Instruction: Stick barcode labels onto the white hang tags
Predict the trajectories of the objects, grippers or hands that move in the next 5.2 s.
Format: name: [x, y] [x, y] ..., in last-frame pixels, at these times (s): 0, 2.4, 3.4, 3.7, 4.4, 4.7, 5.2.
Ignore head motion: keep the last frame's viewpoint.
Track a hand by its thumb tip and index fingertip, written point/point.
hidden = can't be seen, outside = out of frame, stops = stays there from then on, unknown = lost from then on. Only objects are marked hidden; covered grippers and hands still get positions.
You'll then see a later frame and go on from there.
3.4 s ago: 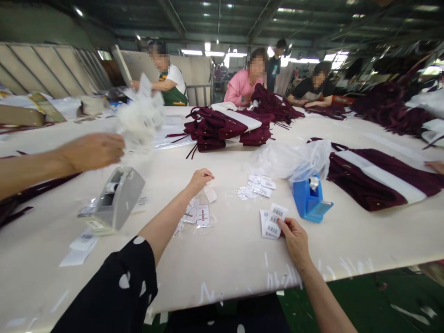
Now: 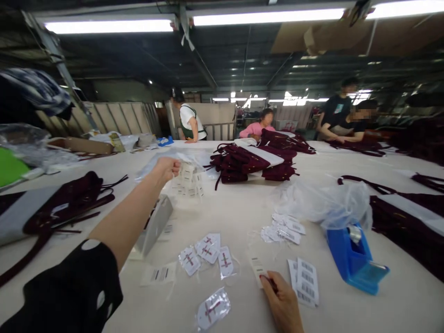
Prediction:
bundle of cream barcode tags: [187, 181] [269, 130] hidden hidden hidden hidden hidden
cream barcode tag: [258, 269] hidden [259, 276] [251, 243] [219, 209] [222, 208] [218, 215]
cream barcode tag: hidden [227, 187] [208, 214] [202, 205] [209, 231] hidden hidden
left hand: [181, 154]/[184, 157] [229, 157]/[229, 156] [208, 212]/[206, 209] [207, 208]/[204, 211] [198, 226]/[198, 231] [168, 238]/[174, 230] [168, 241]/[172, 229]
right hand: [263, 277]/[262, 281] [265, 279]/[260, 279] [258, 277]/[262, 284] [251, 251]/[255, 262] [222, 209]/[221, 215] [225, 209]/[224, 214] [221, 215]/[221, 222]

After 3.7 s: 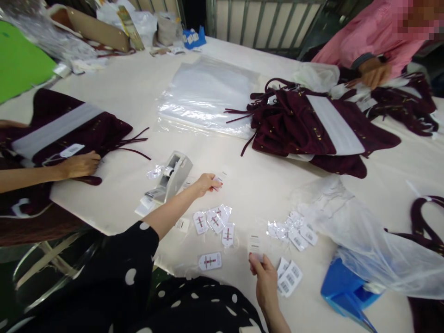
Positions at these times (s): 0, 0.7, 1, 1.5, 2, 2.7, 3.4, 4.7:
cream barcode tag: [255, 244] [233, 215] [237, 215] [230, 218] [226, 195] [192, 176] [195, 187] hidden
cream barcode tag: [220, 178] [219, 216] hidden hidden hidden hidden hidden hidden
left hand: [224, 185]/[220, 185] [209, 215]/[209, 215] [183, 200]/[190, 191] [183, 200]/[188, 187] [207, 203]/[213, 195] [176, 194]/[176, 192] [188, 166]/[194, 174] [200, 188]/[205, 195]
right hand: [251, 256]/[251, 261] [238, 219]/[234, 223] [241, 220]/[238, 223] [234, 224]/[232, 229] [228, 202]/[227, 205] [192, 180]/[194, 182] [198, 194]/[198, 198] [210, 201]/[209, 205]

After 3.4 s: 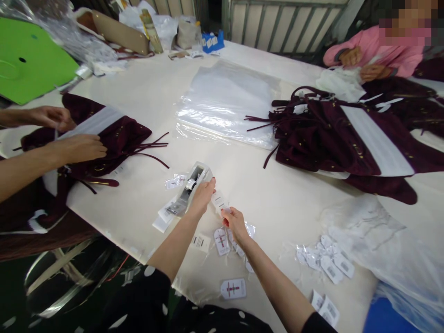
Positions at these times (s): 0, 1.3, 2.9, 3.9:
cream barcode tag: [220, 203] hidden [222, 236] hidden
left hand: [213, 180]/[218, 188] [230, 208]/[235, 216] unknown
right hand: [223, 211]/[223, 216] [243, 225]/[241, 229] [319, 281]/[319, 294] [318, 291]/[318, 305]

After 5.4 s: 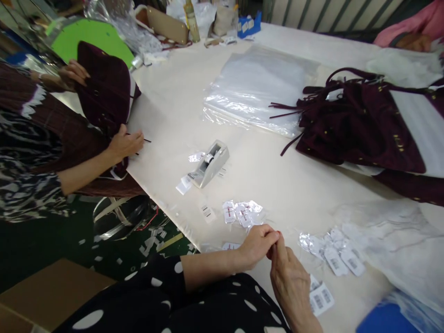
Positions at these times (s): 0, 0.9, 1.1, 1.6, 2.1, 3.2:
left hand: [278, 235]/[278, 243] [274, 225]/[274, 229] [278, 228]/[276, 229] [277, 227]/[275, 226] [230, 221]/[231, 217] [238, 180]/[246, 173]
right hand: [276, 251]/[277, 233] [277, 252]/[272, 251] [279, 253]/[275, 249] [276, 251]/[269, 247] [295, 253]/[291, 248] [313, 248]/[300, 245]

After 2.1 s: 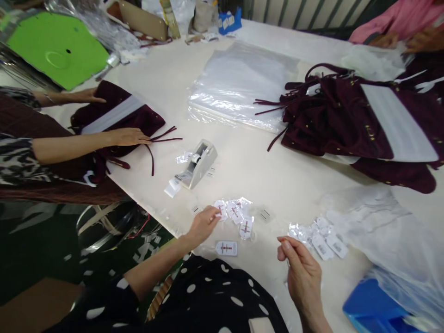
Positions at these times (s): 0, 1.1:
left hand: [220, 219]/[222, 216] [227, 178]/[235, 170]
right hand: [282, 244]/[279, 240] [298, 237]/[287, 236]

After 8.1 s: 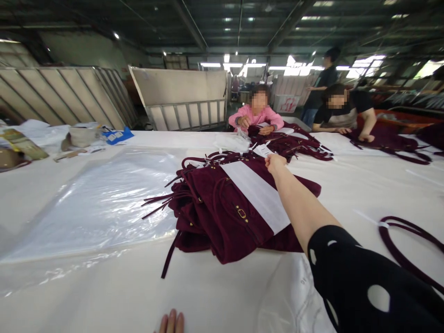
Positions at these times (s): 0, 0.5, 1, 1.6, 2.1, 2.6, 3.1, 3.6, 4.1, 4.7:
cream barcode tag: [264, 152] [259, 151] [266, 134] hidden hidden hidden hidden hidden hidden hidden
right hand: [270, 150]/[269, 153] [263, 154]/[264, 153] [259, 153]/[258, 152] outside unknown

